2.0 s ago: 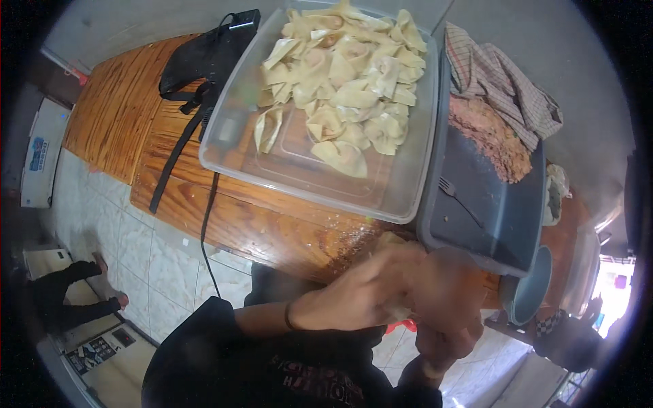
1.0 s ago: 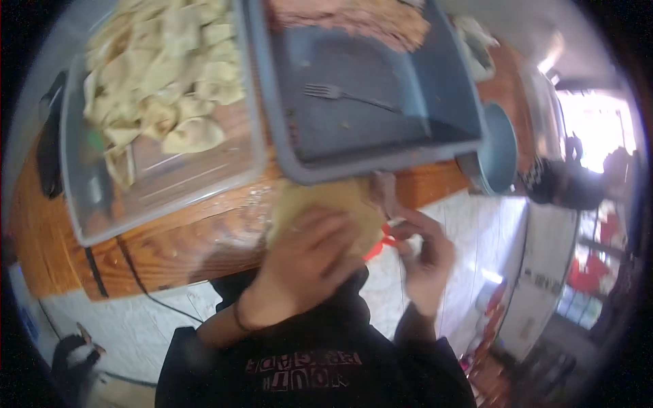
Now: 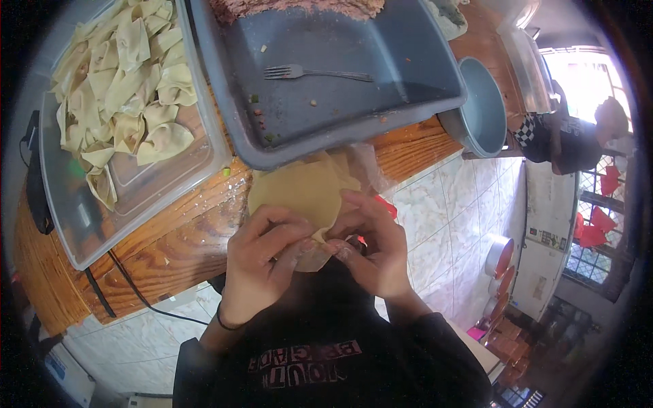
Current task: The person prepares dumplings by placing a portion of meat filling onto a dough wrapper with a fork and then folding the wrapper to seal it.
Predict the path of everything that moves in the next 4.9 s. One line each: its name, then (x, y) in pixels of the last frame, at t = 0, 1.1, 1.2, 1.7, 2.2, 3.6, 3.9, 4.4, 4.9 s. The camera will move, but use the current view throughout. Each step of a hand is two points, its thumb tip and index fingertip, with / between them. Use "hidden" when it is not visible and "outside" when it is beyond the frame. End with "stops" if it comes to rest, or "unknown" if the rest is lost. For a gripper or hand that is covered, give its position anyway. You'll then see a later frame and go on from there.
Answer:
metal fork: (314, 72) (314, 72) (314, 72) (314, 72) (314, 72) (273, 12) (277, 25) (298, 94) (294, 226)
square dough wrapper: (301, 209) (244, 263) (240, 287) (261, 286) (210, 312) (187, 259) (194, 258) (199, 271) (225, 233)
square dough wrapper: hidden (346, 236) (343, 250) (404, 267) (325, 237) (318, 220) stops
portion of pink meat filling: hidden hidden hidden hidden hidden hidden hidden (247, 102) (226, 238)
left hand: (303, 244)/(307, 230) (178, 293)/(204, 225) (194, 302)/(227, 231) (243, 291)/(243, 283) (208, 334)/(203, 309) (151, 266)/(165, 224) (153, 264)/(182, 217) (140, 244)/(197, 193) (142, 210)/(208, 116)
right hand: (332, 246)/(341, 194) (320, 262)/(324, 205) (330, 261)/(337, 228) (401, 281)/(411, 256) (333, 221)/(342, 200) (301, 32)/(296, 23) (267, 15)/(270, 12) (371, 109)/(323, 84) (358, 239)/(319, 211)

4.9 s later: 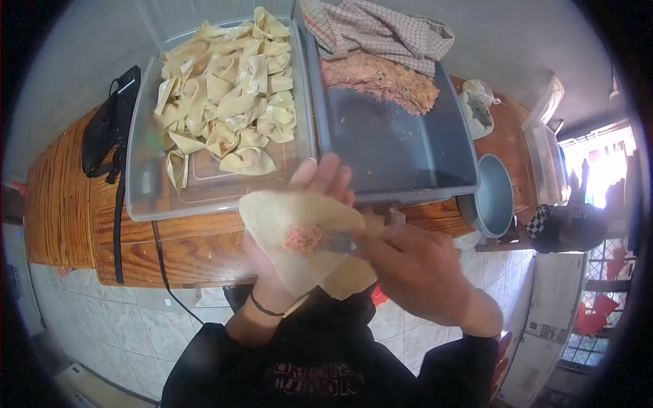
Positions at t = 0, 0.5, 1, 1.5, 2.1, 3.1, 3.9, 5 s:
metal fork: (352, 243) (350, 246) (342, 267) (338, 256) (345, 229) (381, 149) (376, 155) (376, 155)
square dough wrapper: (300, 237) (268, 236) (288, 239) (288, 230) (289, 214) (278, 243) (348, 249) (318, 258)
portion of pink meat filling: (302, 239) (274, 252) (287, 254) (294, 248) (297, 216) (271, 256) (349, 254) (318, 264)
left hand: (242, 198)/(313, 157) (226, 206)/(300, 170) (253, 207)/(324, 189) (243, 200)/(314, 171) (295, 244)/(285, 196) (188, 237)/(256, 208) (350, 214)/(394, 214) (269, 224)/(325, 219)
right hand: (388, 264)/(370, 237) (375, 262)/(362, 238) (377, 272)/(370, 251) (360, 264)/(347, 249) (366, 242)/(357, 224) (387, 147)/(390, 143) (487, 206)/(497, 203) (375, 223)/(378, 184)

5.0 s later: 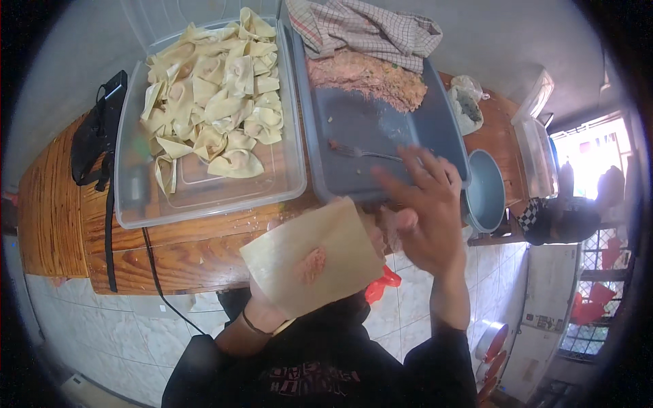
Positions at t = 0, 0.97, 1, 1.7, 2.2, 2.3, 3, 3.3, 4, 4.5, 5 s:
square dough wrapper: (312, 259) (308, 242) (326, 249) (309, 241) (314, 233) (306, 230) (307, 248) (309, 248) (318, 252) hidden hidden
square dough wrapper: (347, 264) (347, 264) (347, 264) (347, 264) (347, 264) (347, 264) (347, 264) (347, 264) (347, 264) (333, 253) (325, 242)
left hand: (262, 226)/(319, 219) (272, 214)/(347, 203) (271, 215)/(346, 205) (293, 239)/(297, 224) (328, 240)/(321, 221) (327, 238)/(321, 214) (333, 251)/(326, 221) (328, 251)/(330, 217) (319, 247)/(310, 229) (248, 249)/(238, 210) (365, 274)/(376, 244)
right hand: (370, 223)/(372, 183) (339, 283)/(334, 266) (348, 268)/(349, 250) (349, 259)/(355, 228) (446, 207)/(451, 190) (478, 200)/(485, 194) (369, 247)/(375, 169) (356, 242)/(371, 185) (340, 277)/(329, 247) (322, 303)/(322, 253) (427, 254)/(442, 227)

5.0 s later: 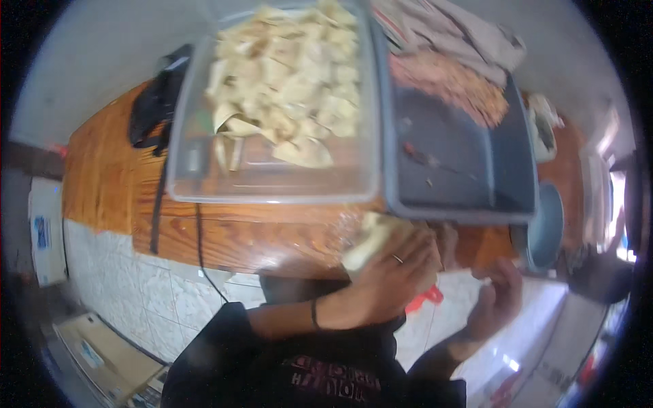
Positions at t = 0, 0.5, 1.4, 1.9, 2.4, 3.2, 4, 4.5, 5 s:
metal fork: (441, 165) (441, 165) (441, 165) (433, 162) (433, 160) (433, 157) (427, 263) (420, 273) (450, 290)
square dough wrapper: (380, 248) (396, 252) (377, 255) (278, 261) (282, 254) (284, 255) (387, 228) (375, 237) (357, 239)
portion of pink meat filling: hidden hidden hidden hidden hidden (411, 145) (393, 234) (374, 241) (360, 248)
left hand: (412, 289)/(431, 261) (421, 283)/(435, 262) (284, 239)/(350, 214) (242, 228)/(285, 206) (248, 218)/(289, 200) (250, 217)/(291, 205) (324, 168)/(414, 137) (316, 182)/(398, 159) (292, 186)/(393, 165)
right hand: (478, 286)/(499, 259) (439, 281)/(448, 259) (345, 311)/(356, 291) (446, 163)/(445, 154) (412, 111)/(411, 102) (443, 165)/(442, 161) (439, 291)/(431, 263) (456, 313)/(448, 276) (460, 312)/(447, 287)

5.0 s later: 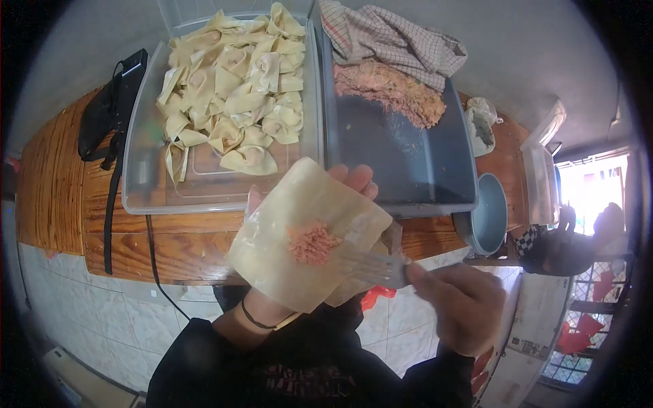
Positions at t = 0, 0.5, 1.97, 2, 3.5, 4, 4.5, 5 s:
metal fork: (403, 272) (368, 222) (389, 135) stops
square dough wrapper: (308, 237) (323, 205) (377, 260) (373, 257) (327, 250) (321, 255) (334, 294) (375, 288)
portion of pink meat filling: (312, 244) (329, 201) (380, 270) (388, 263) (348, 248) hidden hidden hidden
left hand: (244, 190)/(338, 165) (330, 238)/(312, 186) (317, 211)/(402, 207) (345, 212)/(415, 209) (279, 226)/(350, 209) (302, 210)/(379, 209) (365, 297)/(356, 255) (377, 302)/(378, 275)
right hand: (416, 292)/(400, 269) (388, 259)/(374, 221) (395, 246)/(409, 190) (405, 241)/(423, 191) (365, 225)/(367, 172) (360, 283)/(354, 263) (383, 289)/(402, 259) (390, 316)/(401, 308)

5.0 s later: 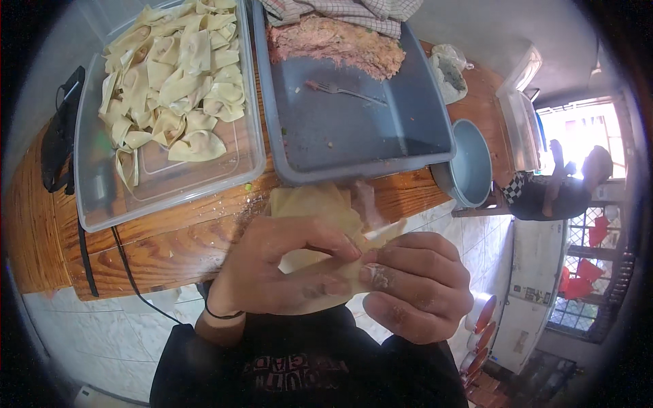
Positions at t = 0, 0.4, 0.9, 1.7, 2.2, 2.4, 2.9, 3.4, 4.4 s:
square dough wrapper: (337, 270) (330, 257) (353, 256) (320, 266) (308, 234) (336, 230) (301, 212) (304, 219) (278, 244)
left hand: (343, 285)/(343, 252) (315, 226)/(314, 225) (342, 279)/(340, 250) (339, 245)/(328, 206) (311, 229)/(310, 212) (341, 222)/(337, 191) (301, 196)/(320, 182) (315, 228)/(300, 198) (312, 232)/(306, 208)
right hand: (360, 302)/(368, 295) (373, 313)/(373, 303) (349, 268)/(369, 238) (337, 272)/(356, 200) (341, 230)/(328, 215) (405, 190)/(405, 170) (474, 160)/(480, 151) (395, 255)/(379, 158) (324, 275)/(300, 264)

